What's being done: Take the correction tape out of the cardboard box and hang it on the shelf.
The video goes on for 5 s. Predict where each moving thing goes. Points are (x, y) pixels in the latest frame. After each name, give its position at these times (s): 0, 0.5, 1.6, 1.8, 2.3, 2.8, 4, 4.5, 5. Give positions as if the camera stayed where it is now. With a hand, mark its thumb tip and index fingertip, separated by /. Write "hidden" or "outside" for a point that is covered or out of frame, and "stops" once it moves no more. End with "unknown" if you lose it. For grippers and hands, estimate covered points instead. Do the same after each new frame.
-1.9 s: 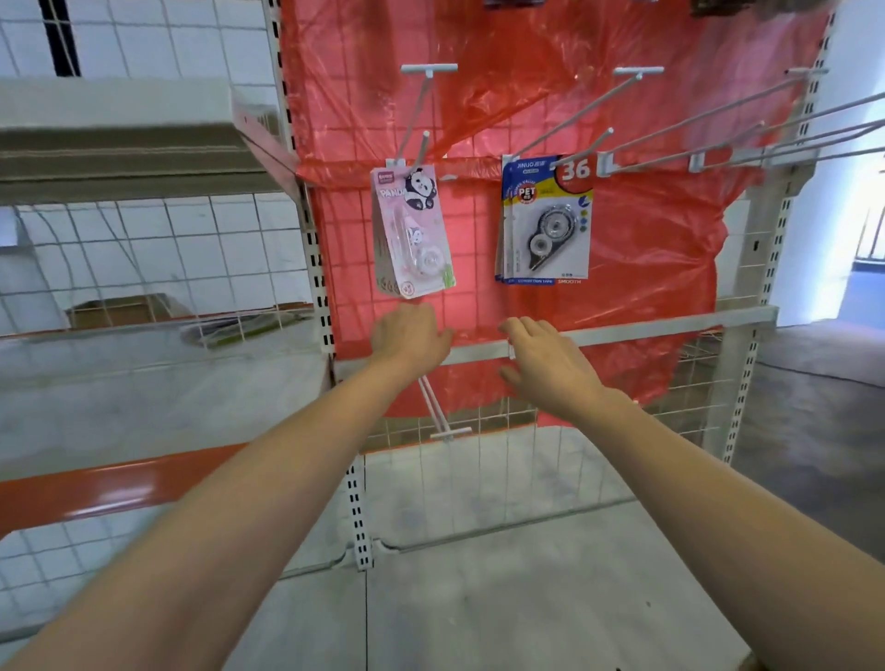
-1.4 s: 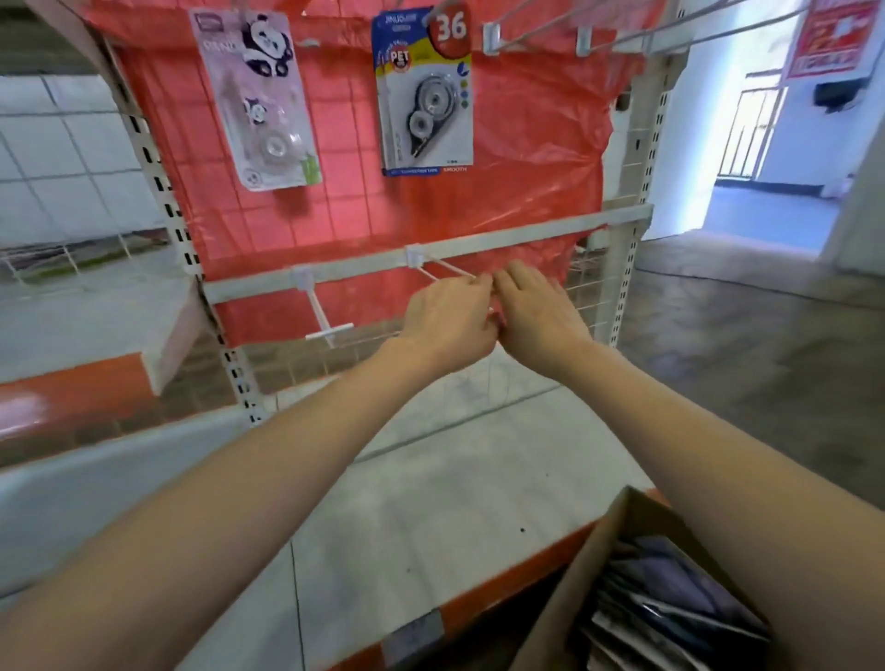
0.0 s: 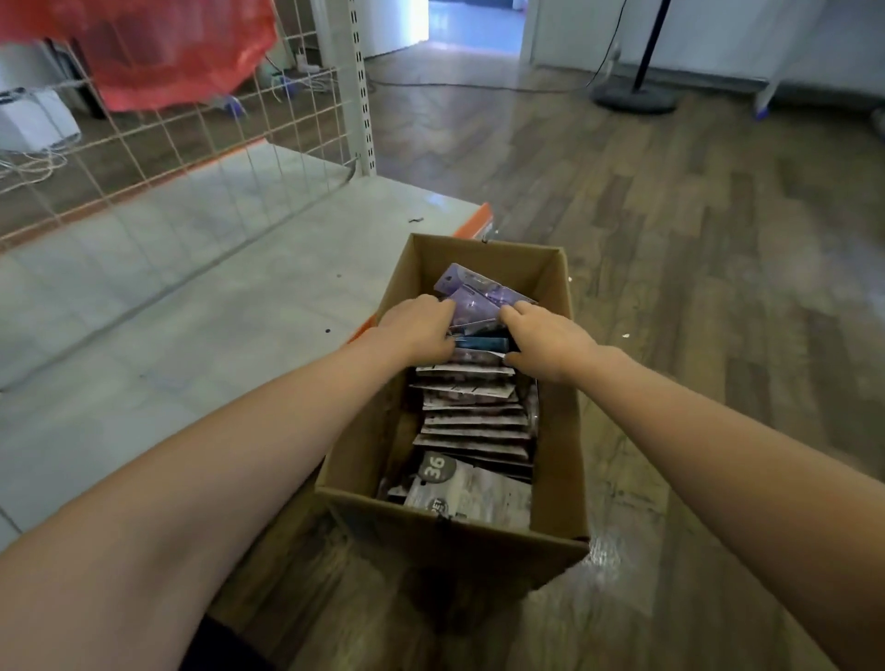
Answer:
pink panda correction tape pack: hidden hidden (503, 303) (508, 287) (519, 296) (518, 303) (514, 263) (303, 213) outside
pink panda correction tape pack: hidden hidden hidden hidden hidden (478, 360) (457, 283) (240, 236) outside
left hand: (453, 333)/(446, 319) (439, 364)/(439, 355) (498, 255)/(495, 262) (458, 272)/(451, 271) (451, 379)/(453, 368) (458, 347)/(453, 342) (469, 242)/(464, 267) (248, 204)/(243, 215) outside
right hand: (505, 350)/(499, 318) (513, 342)/(505, 318) (496, 317)/(505, 310) (516, 295)/(519, 293) (510, 303)/(520, 299) (508, 307)/(520, 303) (514, 265)/(501, 253) (297, 204)/(297, 190) outside

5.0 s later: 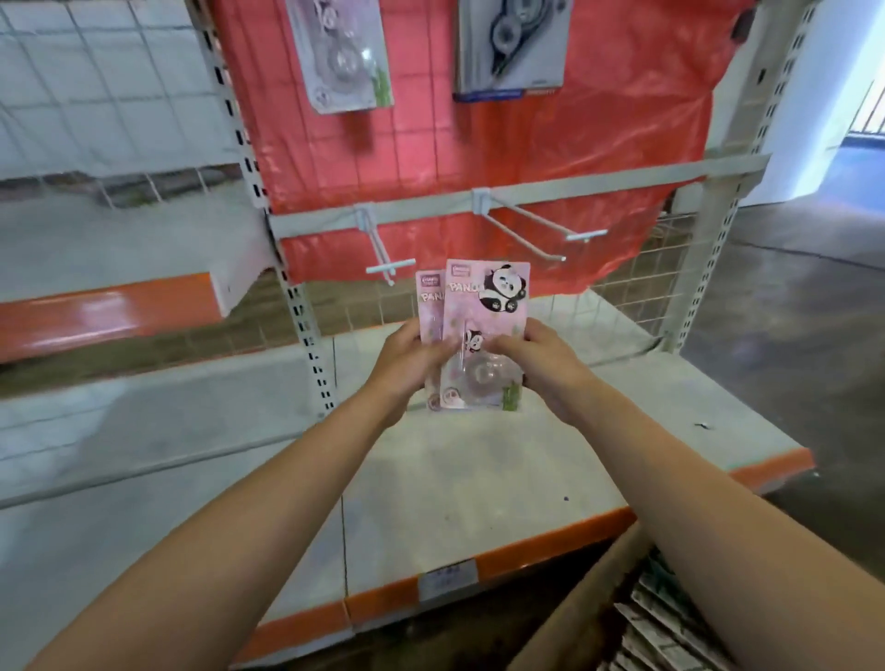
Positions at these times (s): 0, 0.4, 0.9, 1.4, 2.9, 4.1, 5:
pink panda correction tape pack: (484, 335) (525, 259) (477, 35) outside (419, 36) outside outside
pink panda correction tape pack: (431, 332) (461, 251) (385, 39) outside (327, 0) hidden hidden
left hand: (457, 339)/(460, 329) (468, 249)/(473, 249) (414, 23)/(386, 1) outside (328, 97)/(315, 106) outside outside/(301, 31)
right hand: (483, 346)/(478, 330) (522, 254)/(521, 252) (480, 43)/(495, 33) outside (425, 32)/(449, 10) outside (361, 86)/(381, 43)

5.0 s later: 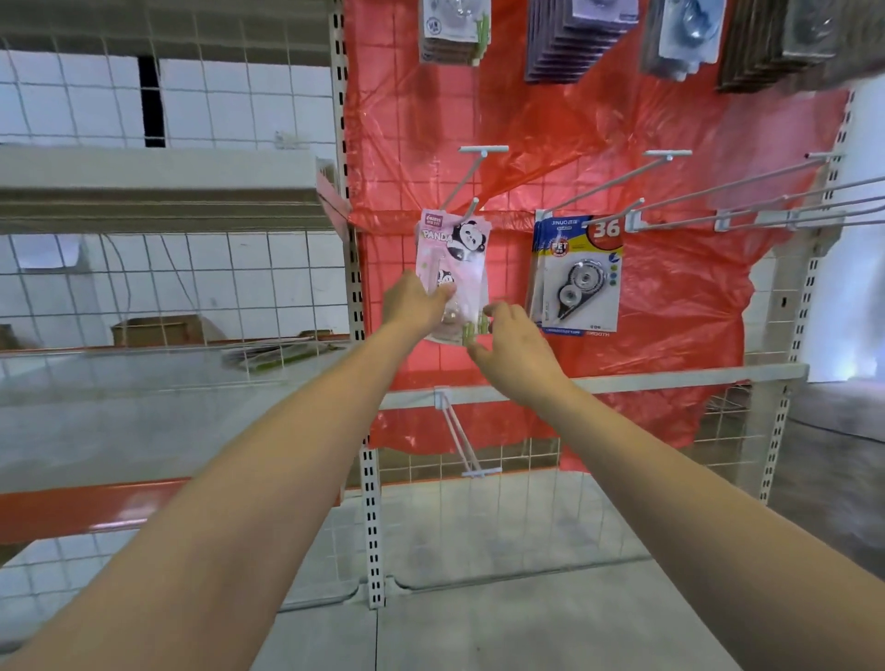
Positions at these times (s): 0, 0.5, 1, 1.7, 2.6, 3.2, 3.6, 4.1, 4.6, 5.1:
left hand: (451, 281)/(430, 295) (479, 379)/(461, 401) (669, 469)/(663, 448) outside outside outside outside outside outside outside
right hand: (472, 338)/(486, 308) (529, 394)/(534, 359) (724, 476)/(735, 439) outside outside outside outside outside outside outside

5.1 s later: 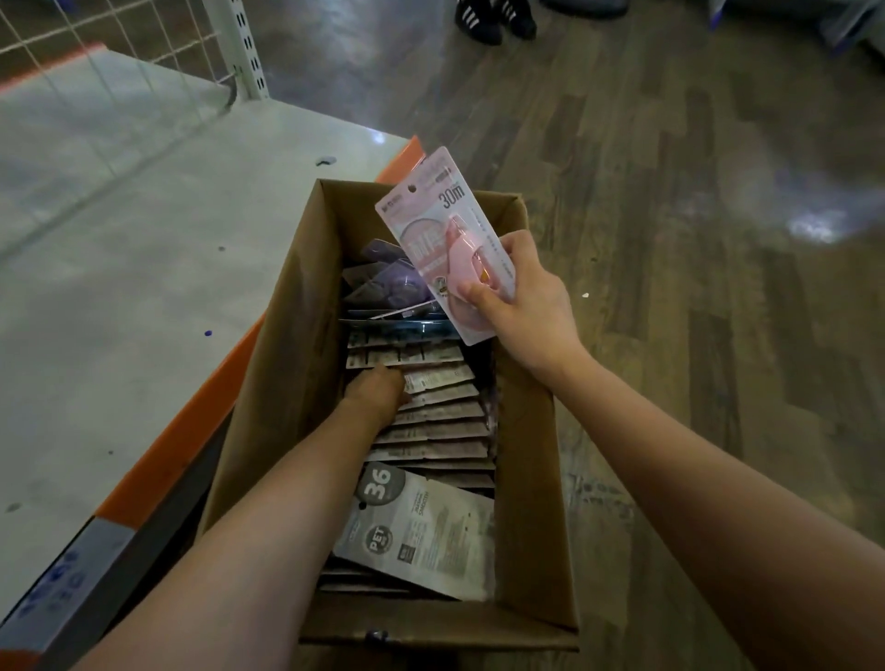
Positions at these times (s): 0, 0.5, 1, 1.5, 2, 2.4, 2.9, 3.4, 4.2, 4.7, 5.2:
pink 30m correction tape pack: (448, 248) (448, 257) (458, 229) (495, 143) (517, 194) (382, 295) outside hidden hidden hidden hidden
peach 36m correction tape pack: hidden (413, 341) (397, 301) (397, 203) (297, 200) (297, 292) hidden hidden hidden hidden hidden
left hand: (406, 390)/(395, 379) (402, 303)/(396, 307) (372, 171)/(351, 191) (413, 211)/(414, 210) (282, 195)/(279, 190) (313, 266)/(318, 283) unknown
right hand: (460, 276)/(487, 249) (460, 278)/(487, 248) (469, 230)/(480, 237) (502, 174)/(513, 178) (520, 206)/(539, 202) (387, 304)/(405, 298) outside unknown

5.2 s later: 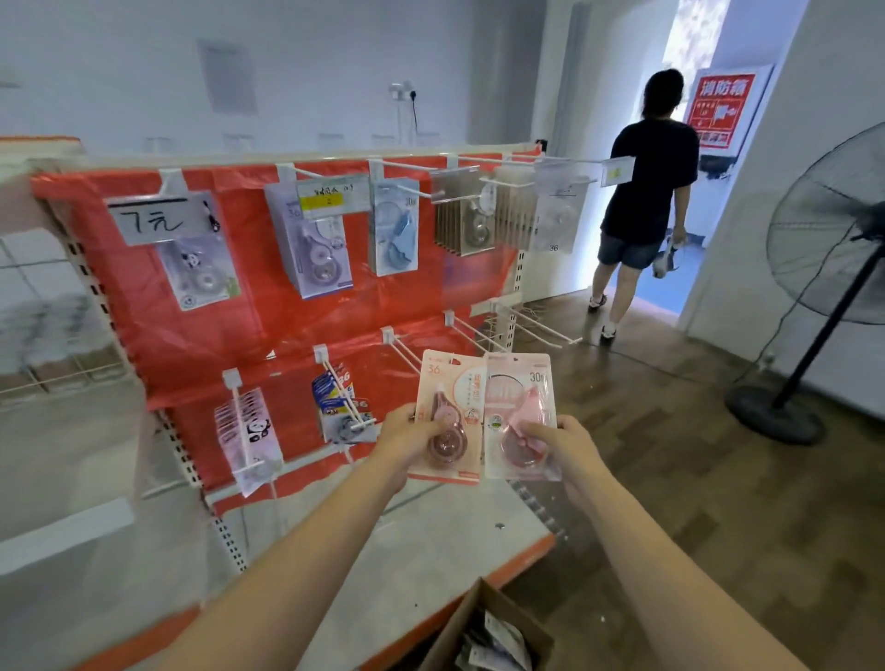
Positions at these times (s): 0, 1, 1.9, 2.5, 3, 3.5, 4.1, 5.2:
pink 30m correction tape pack: (521, 416) (514, 409) (509, 402) (520, 399) (524, 399) (519, 397) (483, 380) (459, 363)
peach 36m correction tape pack: (449, 416) (474, 426) (449, 420) (450, 420) (450, 421) (448, 421) (419, 399) (401, 371)
left hand: (449, 422)/(444, 412) (480, 433)/(470, 429) (452, 421)/(438, 423) (453, 422)/(441, 424) (454, 422)/(440, 424) (453, 422)/(437, 424) (426, 409)/(414, 406) (405, 417)/(402, 425)
right hand: (512, 430)/(528, 426) (514, 423)/(516, 414) (509, 415)/(512, 406) (523, 409)/(526, 402) (528, 410)/(528, 405) (522, 405)/(523, 401) (483, 393)/(486, 386) (463, 388)/(465, 391)

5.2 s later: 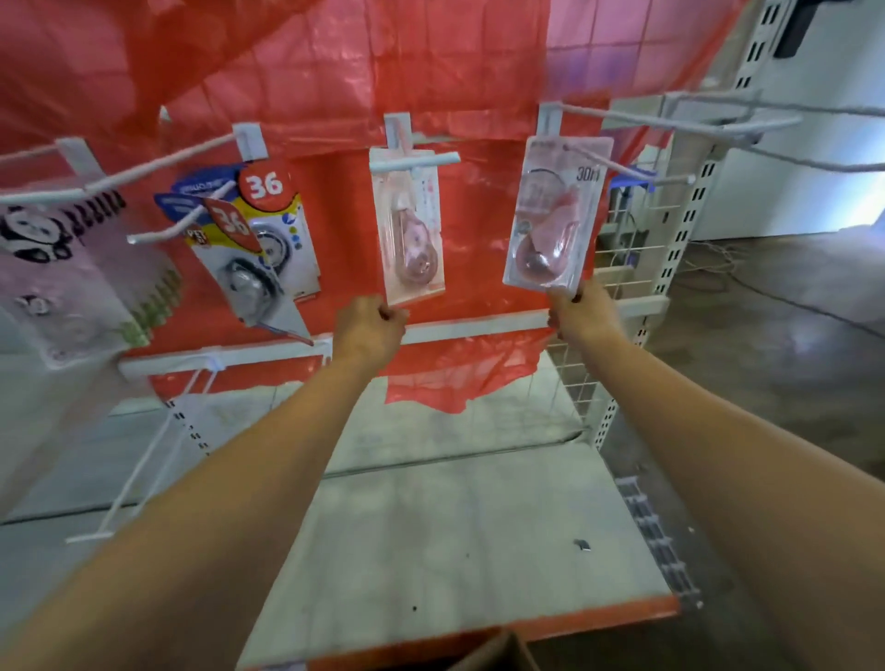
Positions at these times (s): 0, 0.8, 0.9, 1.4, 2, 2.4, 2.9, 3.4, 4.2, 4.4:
left hand: (404, 309)/(398, 325) (398, 531)/(403, 510) (381, 564)/(390, 541) outside outside outside outside outside outside outside
right hand: (545, 280)/(552, 293) (507, 555)/(531, 531) (492, 604)/(520, 579) outside outside outside outside outside outside outside

